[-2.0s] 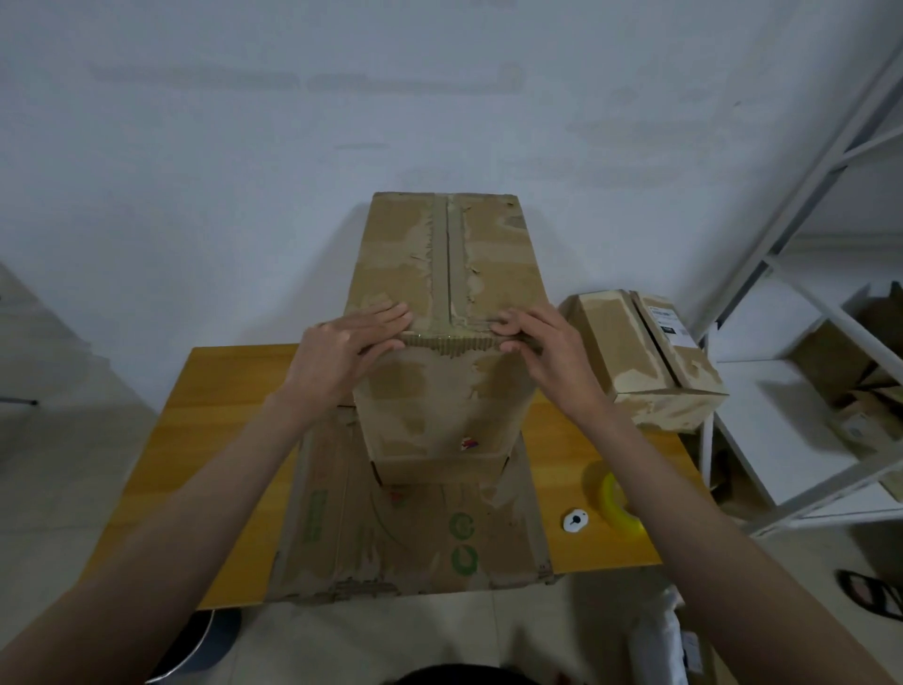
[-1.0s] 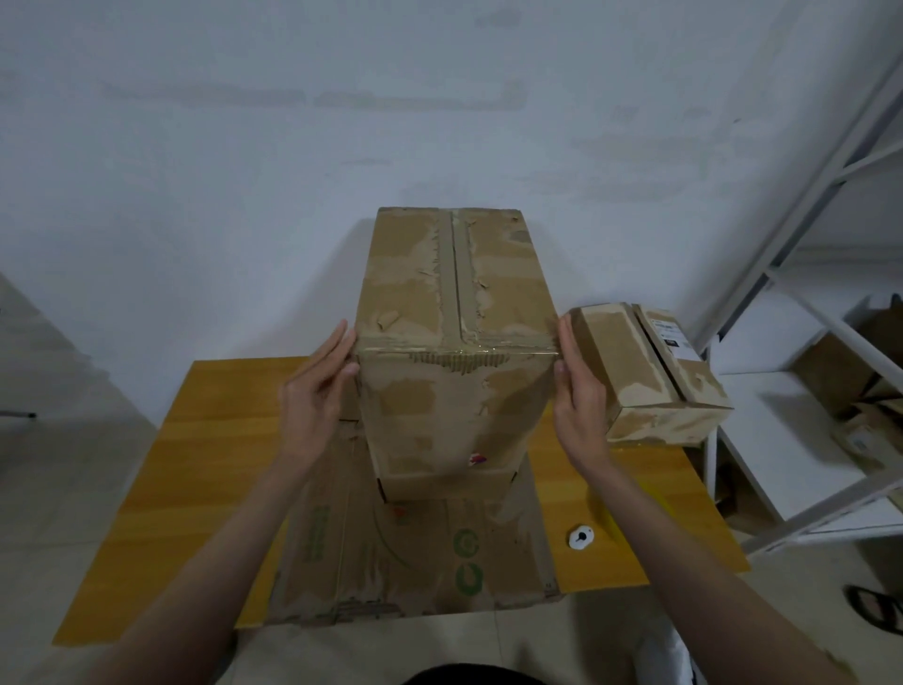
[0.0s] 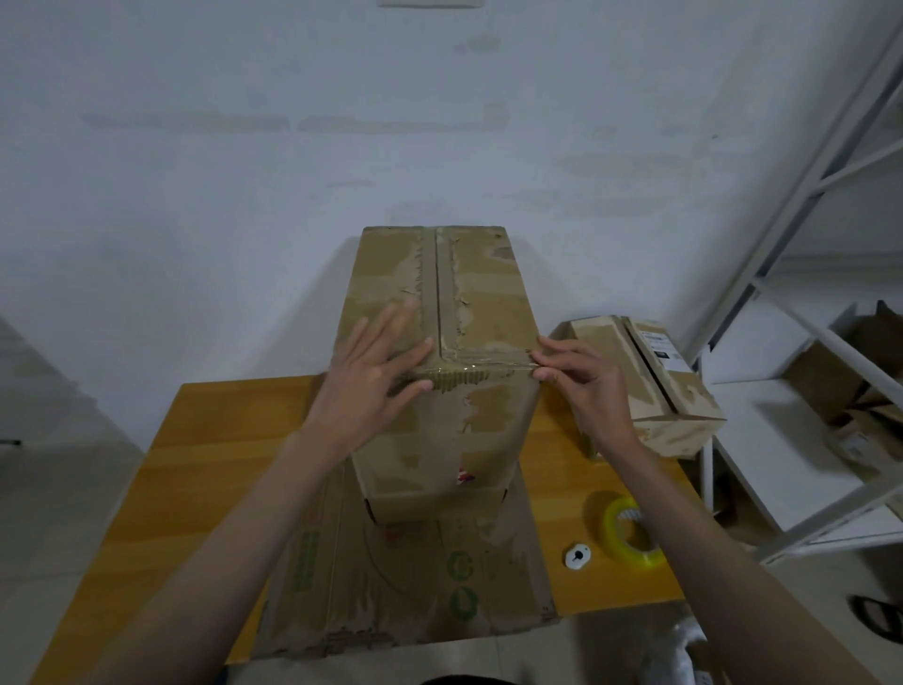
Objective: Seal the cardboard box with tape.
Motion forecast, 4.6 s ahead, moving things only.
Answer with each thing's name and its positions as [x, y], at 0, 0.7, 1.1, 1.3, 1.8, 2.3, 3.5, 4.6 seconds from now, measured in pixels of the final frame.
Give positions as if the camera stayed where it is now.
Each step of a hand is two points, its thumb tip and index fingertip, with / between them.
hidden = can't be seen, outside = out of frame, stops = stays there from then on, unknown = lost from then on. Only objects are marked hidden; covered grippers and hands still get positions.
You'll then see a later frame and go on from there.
large cardboard box: [439, 371] [439, 371] [441, 367] [435, 372] [409, 390] [419, 388] [383, 390] [360, 390]
left hand: [428, 380]/[430, 334] [433, 363]/[413, 315] [377, 350]/[340, 340] [348, 337]/[324, 326] [291, 329]/[289, 321] [428, 401]/[352, 364] [298, 353]/[289, 276] [414, 434]/[413, 329]
right hand: [537, 371]/[534, 354] [543, 337]/[534, 323] [525, 330]/[511, 307] [517, 334]/[507, 311] [432, 404]/[446, 380] [526, 308]/[532, 293] [496, 364]/[503, 324] [483, 434]/[496, 347]

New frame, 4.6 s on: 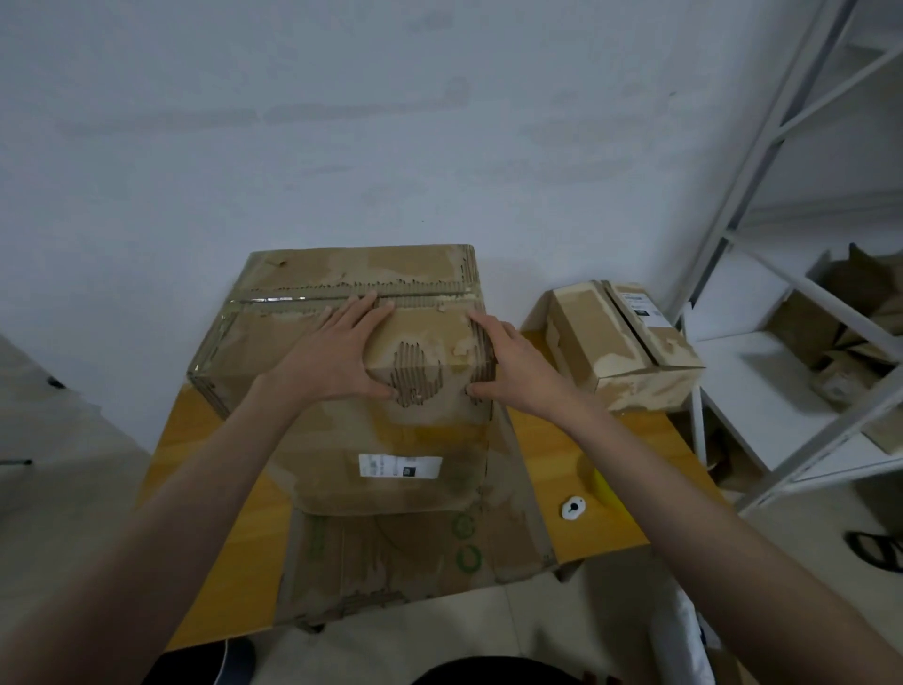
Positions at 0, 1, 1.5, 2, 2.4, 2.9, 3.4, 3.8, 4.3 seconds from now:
large cardboard box: [353, 370] [333, 365] stops
yellow tape roll: [610, 489] [610, 489] [610, 489] [628, 472] [634, 456] [645, 417] [629, 398] [631, 378] [624, 345]
left hand: [400, 394]/[391, 298] [548, 375]/[548, 295] [590, 431]/[594, 392] [554, 455]/[555, 428] [580, 432]/[588, 417] [608, 393]/[608, 396] [610, 355]/[615, 335] [613, 334]/[608, 336] [617, 253]/[619, 253]
right hand: [464, 388]/[470, 308] [564, 389]/[561, 307] [673, 456]/[676, 412] [627, 506]/[618, 484] [627, 481]/[623, 458] [629, 451]/[637, 426] [623, 408]/[627, 393] [615, 396]/[623, 373] [654, 314]/[639, 326]

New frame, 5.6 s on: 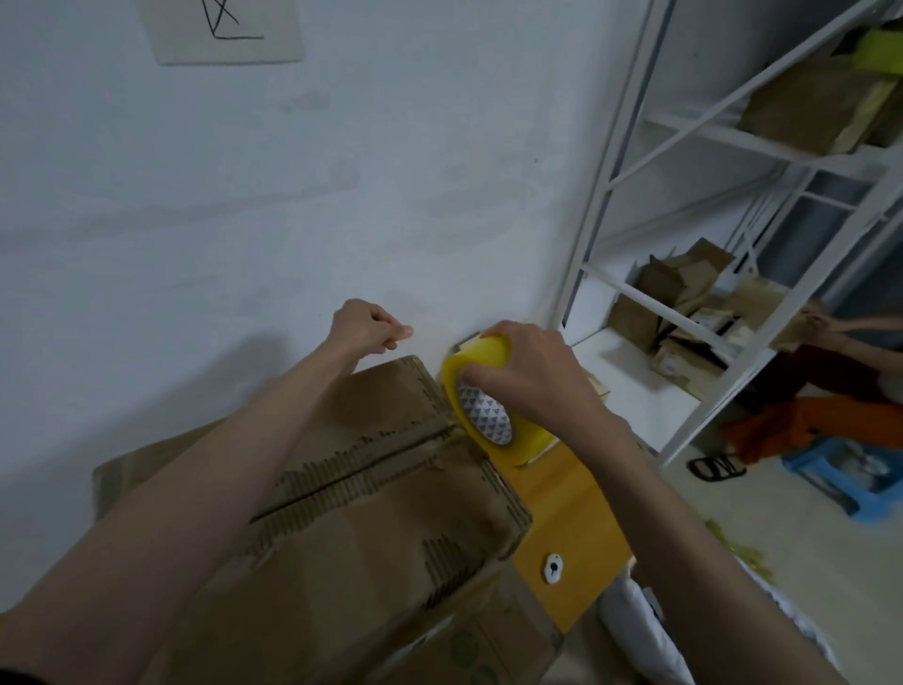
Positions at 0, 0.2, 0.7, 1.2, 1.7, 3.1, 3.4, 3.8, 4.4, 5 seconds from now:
yellow tape roll: [497, 403] [489, 402] [489, 408] [487, 409] [558, 481] [602, 570] [595, 569] [576, 574] [598, 593] [567, 581]
left hand: [412, 329]/[398, 334] [409, 340]/[397, 342] [417, 351]/[401, 352] [417, 396]/[432, 357] [420, 400]/[432, 358] [467, 474]/[495, 415] [468, 474]/[496, 414] [496, 541]/[507, 421] [522, 522]/[523, 421] [522, 529]/[517, 436]
right hand: [462, 364]/[478, 339] [458, 362]/[480, 359] [454, 366]/[489, 370] [473, 391]/[510, 347] [546, 457]/[568, 428] [597, 555]/[642, 519] [589, 569]/[635, 509] [576, 585]/[618, 530] [591, 602]/[630, 565] [590, 634]/[584, 566]

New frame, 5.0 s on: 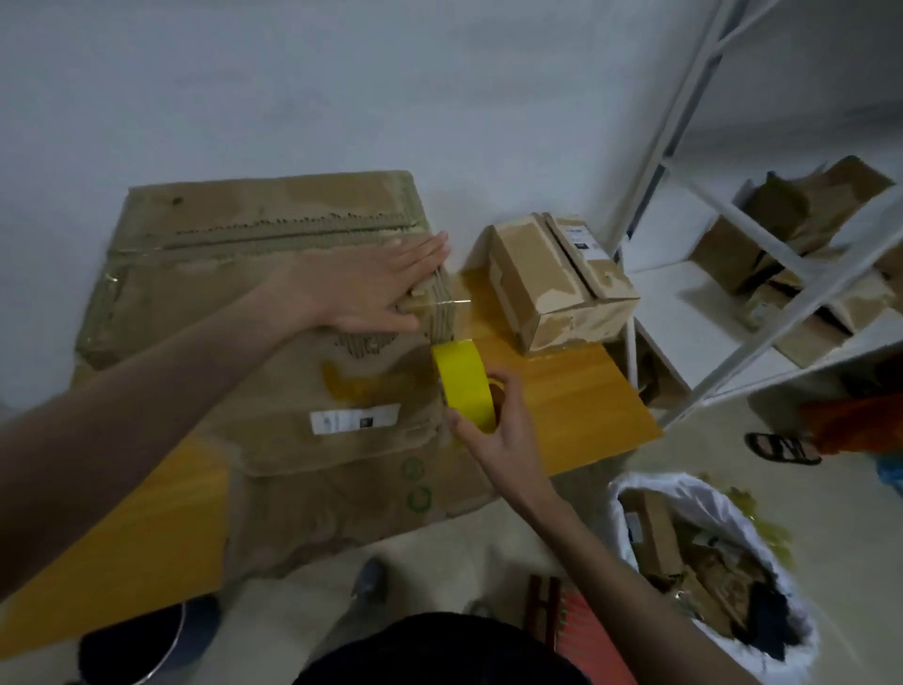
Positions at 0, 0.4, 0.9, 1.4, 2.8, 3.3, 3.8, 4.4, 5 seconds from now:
yellow tape roll: [464, 388] [452, 394] [452, 394] [452, 394] [463, 409] [467, 415] [486, 439] [492, 454] [522, 426]
small white cutter: [514, 442] [514, 442] [517, 435] [512, 433] [457, 337] [462, 337] [538, 382] [522, 449] hidden
left hand: [423, 319]/[446, 240] [408, 324]/[434, 248] [411, 320]/[435, 244] [422, 317]/[446, 243] [472, 393]/[434, 369] [474, 390]/[443, 367] [495, 416]/[464, 391] [503, 442]/[476, 411] [535, 434]/[519, 397]
right hand: [445, 408]/[475, 371] [531, 401]/[524, 396] [525, 453]/[508, 439] [512, 428]/[516, 432] [467, 346]/[461, 341] [478, 346]/[466, 340] [539, 382]/[536, 369] [533, 446]/[533, 439] [527, 418]/[527, 404]

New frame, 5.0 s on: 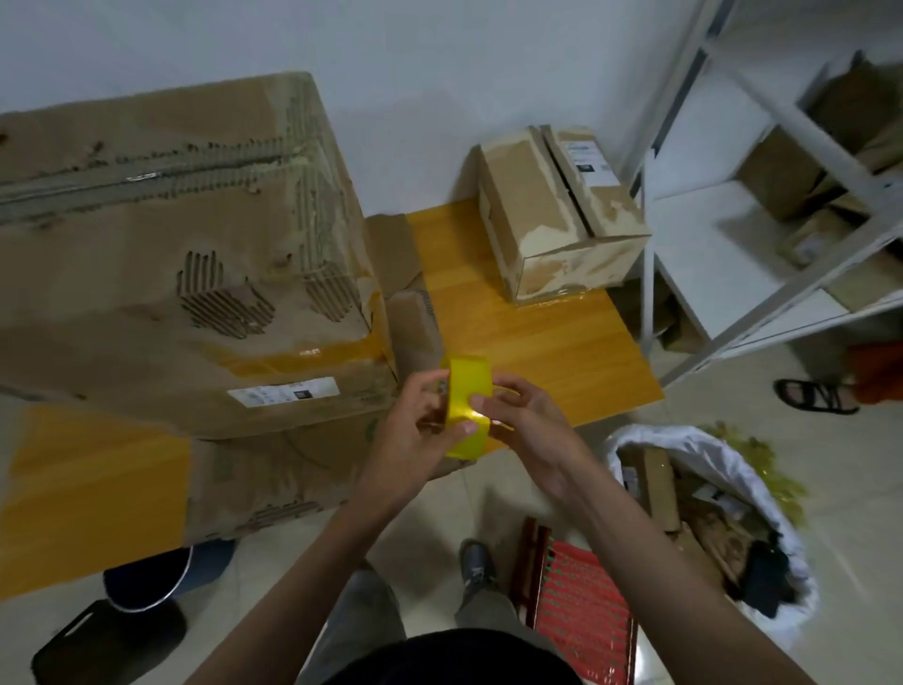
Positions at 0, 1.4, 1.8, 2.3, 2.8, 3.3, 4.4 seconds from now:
yellow tape roll: [467, 407] [519, 420] [558, 368] [556, 375] [551, 381] stops
left hand: [475, 420]/[458, 375] [505, 374]/[505, 373] [480, 404]/[486, 340] [439, 409]/[436, 363] [399, 392]/[397, 328] [275, 317]/[250, 208] [336, 271]/[313, 179]
right hand: [469, 400]/[475, 380] [522, 418]/[531, 407] [548, 385]/[561, 345] [552, 394]/[540, 373] [487, 340]/[471, 282] [345, 278]/[287, 199] [350, 243]/[354, 232]

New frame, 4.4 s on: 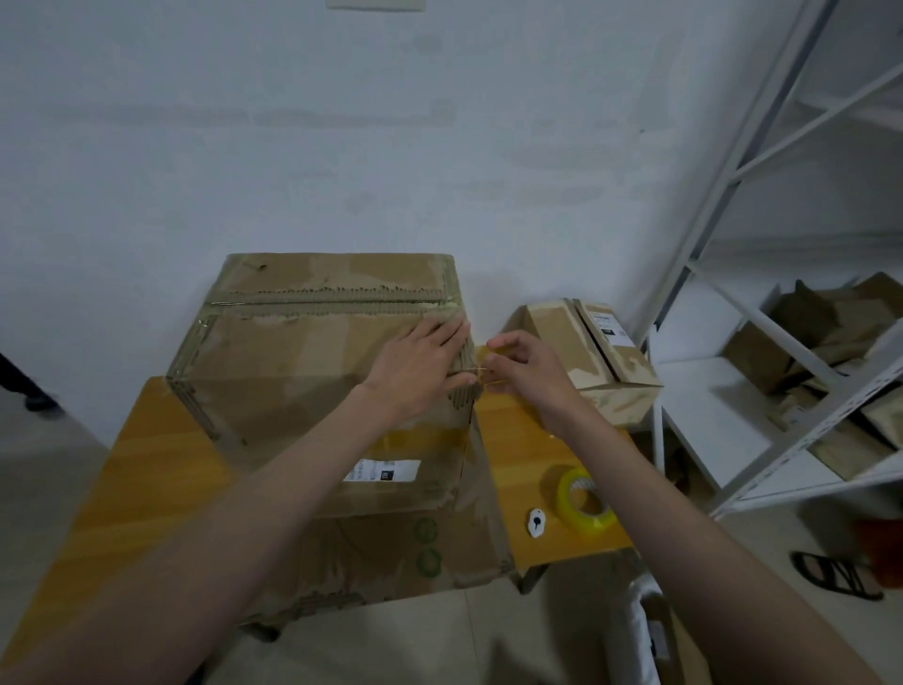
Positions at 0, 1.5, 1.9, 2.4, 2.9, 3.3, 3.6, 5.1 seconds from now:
left hand: [475, 371]/[466, 314] [455, 307]/[452, 277] [453, 294]/[445, 264] [460, 290]/[447, 271] [459, 291]/[448, 259] [461, 291]/[448, 259] [459, 291]/[448, 260] [457, 312]/[460, 286]
right hand: [486, 355]/[488, 348] [461, 313]/[459, 295] [464, 266]/[453, 276] [463, 251]/[450, 268] [458, 252]/[442, 262] [458, 260]/[438, 254] [450, 255]/[437, 272] [474, 311]/[459, 305]

